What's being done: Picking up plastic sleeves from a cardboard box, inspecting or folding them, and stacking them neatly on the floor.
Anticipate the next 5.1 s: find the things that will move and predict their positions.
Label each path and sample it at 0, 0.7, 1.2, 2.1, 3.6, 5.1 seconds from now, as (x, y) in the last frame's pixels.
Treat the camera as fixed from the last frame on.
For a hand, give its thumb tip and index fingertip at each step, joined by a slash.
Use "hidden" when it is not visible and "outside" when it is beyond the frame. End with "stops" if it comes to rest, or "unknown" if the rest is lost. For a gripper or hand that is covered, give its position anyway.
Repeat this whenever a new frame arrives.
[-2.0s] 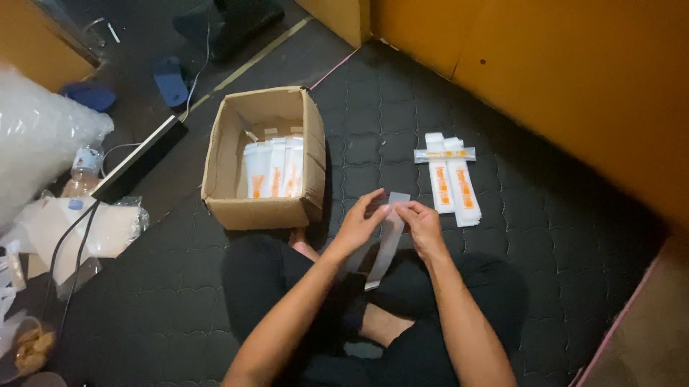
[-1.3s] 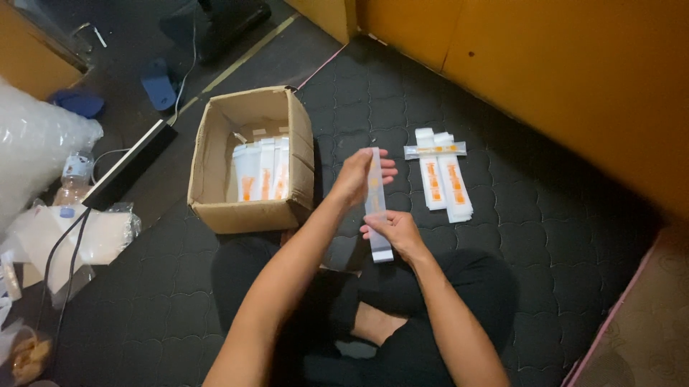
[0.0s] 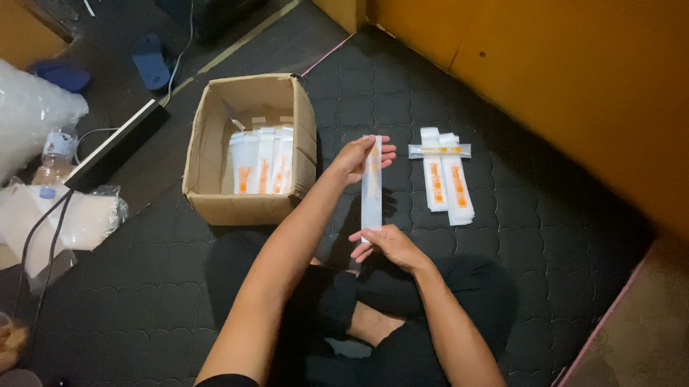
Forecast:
translucent plastic sleeve with orange print: (371, 189) (382, 186) (377, 207) (372, 206) (369, 202) (380, 204)
left hand: (371, 136)/(387, 137) (333, 165)/(335, 169) (324, 205)/(325, 210) (321, 204)/(323, 206) (320, 206)/(314, 179) (331, 206)/(334, 205)
right hand: (365, 230)/(352, 236) (432, 202)/(415, 212) (424, 202)/(430, 215) (420, 204)/(424, 213) (415, 208)/(430, 193) (379, 211)/(377, 213)

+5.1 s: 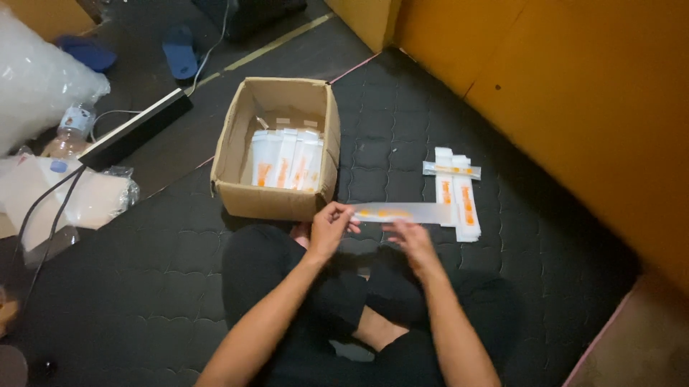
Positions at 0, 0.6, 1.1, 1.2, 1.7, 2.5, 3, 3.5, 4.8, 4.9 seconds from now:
translucent plastic sleeve with orange print: (398, 213) (396, 211) (401, 225) (404, 234) (411, 242) (394, 231) (388, 200) (394, 204) (450, 180) (450, 179)
left hand: (351, 210)/(353, 210) (350, 209)/(351, 207) (362, 238)/(362, 233) (367, 255)/(368, 251) (379, 279)/(382, 281) (391, 190)/(394, 189) (385, 165)/(388, 169) (388, 168)/(391, 172) (421, 162)/(422, 156) (421, 159)/(420, 154)
right hand: (397, 219)/(393, 222) (433, 210)/(421, 202) (444, 212)/(429, 207) (445, 213)/(429, 208) (430, 208)/(418, 206) (388, 207)/(380, 210) (391, 244)/(385, 234) (399, 247)/(398, 231) (452, 218)/(449, 210) (452, 218)/(450, 210)

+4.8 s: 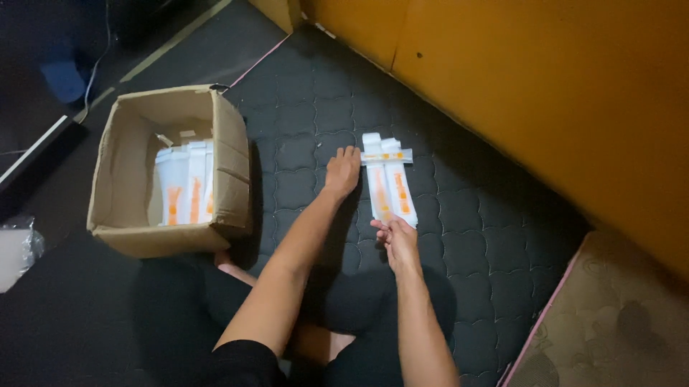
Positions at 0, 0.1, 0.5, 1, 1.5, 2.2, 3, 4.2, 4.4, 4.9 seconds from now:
translucent plastic sleeve with orange print: (378, 185) (378, 184) (380, 184) (378, 180) (378, 178) (380, 178) (395, 170) stops
narrow clear packet with orange markings: (384, 157) (385, 156) (387, 152) (386, 149) (385, 154) (391, 154) (401, 150) stops
left hand: (354, 162)/(354, 156) (354, 159)/(353, 153) (359, 161)/(357, 152) (358, 160)/(355, 152) (355, 157)/(355, 152) (367, 176)/(366, 154) (216, 168)/(205, 157) (227, 189)/(223, 175) (222, 191)/(219, 181) (218, 183)/(222, 187)
right hand: (390, 223)/(388, 214) (390, 223)/(388, 214) (392, 220)/(391, 211) (388, 203)/(391, 201) (382, 204)/(392, 196) (384, 199)/(407, 196) (273, 197)/(275, 181) (249, 183)/(258, 173) (254, 179)/(262, 171) (237, 158)/(245, 157)

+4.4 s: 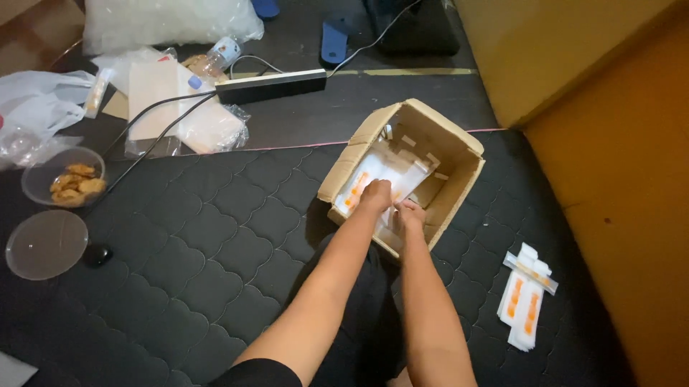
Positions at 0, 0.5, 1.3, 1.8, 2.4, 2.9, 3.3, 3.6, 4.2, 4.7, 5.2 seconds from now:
translucent plastic sleeve with orange print: (407, 185) (430, 182) (502, 217) (504, 303) (495, 303) (507, 276) (508, 282) (505, 281) (531, 290) (516, 311) (501, 306)
left hand: (387, 202)/(387, 192) (399, 198)/(395, 202) (463, 280)/(454, 288) (489, 327)/(496, 306) (524, 262)/(513, 261) (536, 239)/(530, 237) (537, 244)/(532, 241) (536, 244)/(529, 241) (527, 243)/(521, 237) (473, 282)/(475, 275) (463, 281)/(462, 279)
right hand: (393, 203)/(402, 201) (421, 189)/(423, 191) (522, 196)/(520, 199) (526, 281)/(516, 278) (494, 316)/(477, 305) (483, 323)/(467, 310) (487, 326)/(469, 313) (483, 323)/(466, 311) (546, 343)/(533, 338) (567, 343)/(559, 341) (530, 334)/(521, 331)

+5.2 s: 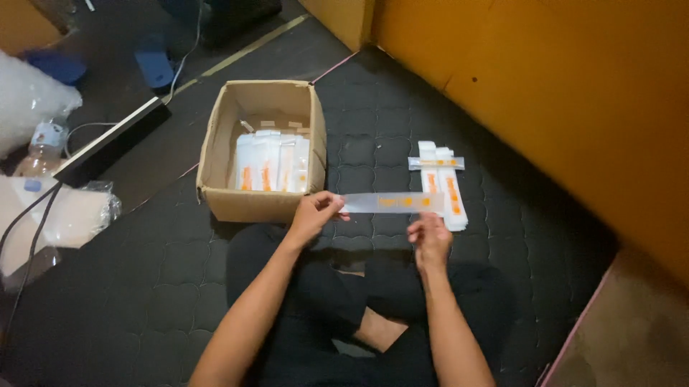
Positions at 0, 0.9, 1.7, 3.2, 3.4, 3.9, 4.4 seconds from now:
translucent plastic sleeve with orange print: (390, 203) (377, 202) (379, 206) (389, 223) (385, 201) (373, 202) (374, 204)
left hand: (345, 203)/(346, 202) (330, 198)/(334, 191) (331, 202)/(333, 190) (387, 177)/(386, 176) (383, 161)/(382, 161) (377, 153)/(377, 152) (380, 157)/(379, 155)
right hand: (426, 210)/(421, 213) (420, 204)/(420, 203) (431, 208)/(433, 204) (393, 176)/(395, 168) (381, 192)/(387, 183) (372, 233)/(362, 228) (371, 236)/(361, 231)

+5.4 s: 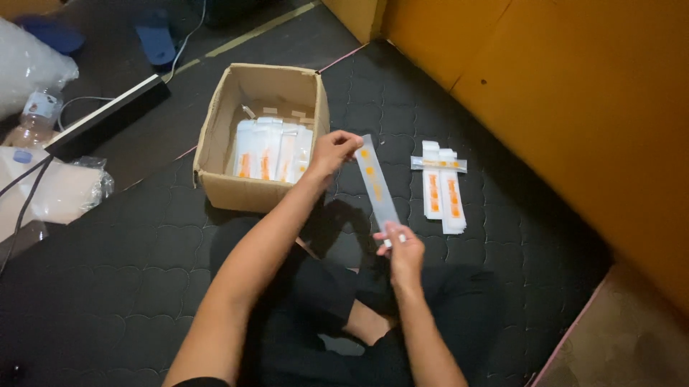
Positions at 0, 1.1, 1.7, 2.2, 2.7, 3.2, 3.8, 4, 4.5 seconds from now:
translucent plastic sleeve with orange print: (378, 189) (382, 205) (380, 206) (380, 207) (382, 203) (382, 208) stops
left hand: (360, 143)/(358, 141) (331, 197)/(331, 198) (330, 199)/(331, 198) (330, 198)/(332, 194) (331, 198)/(335, 192) (336, 202)/(333, 184) (334, 200)/(333, 196) stops
right hand: (390, 228)/(387, 225) (427, 208)/(430, 222) (426, 210)/(426, 215) (428, 214)/(424, 210) (432, 216)/(427, 209) (428, 216)/(433, 206) (428, 216)/(430, 214) stops

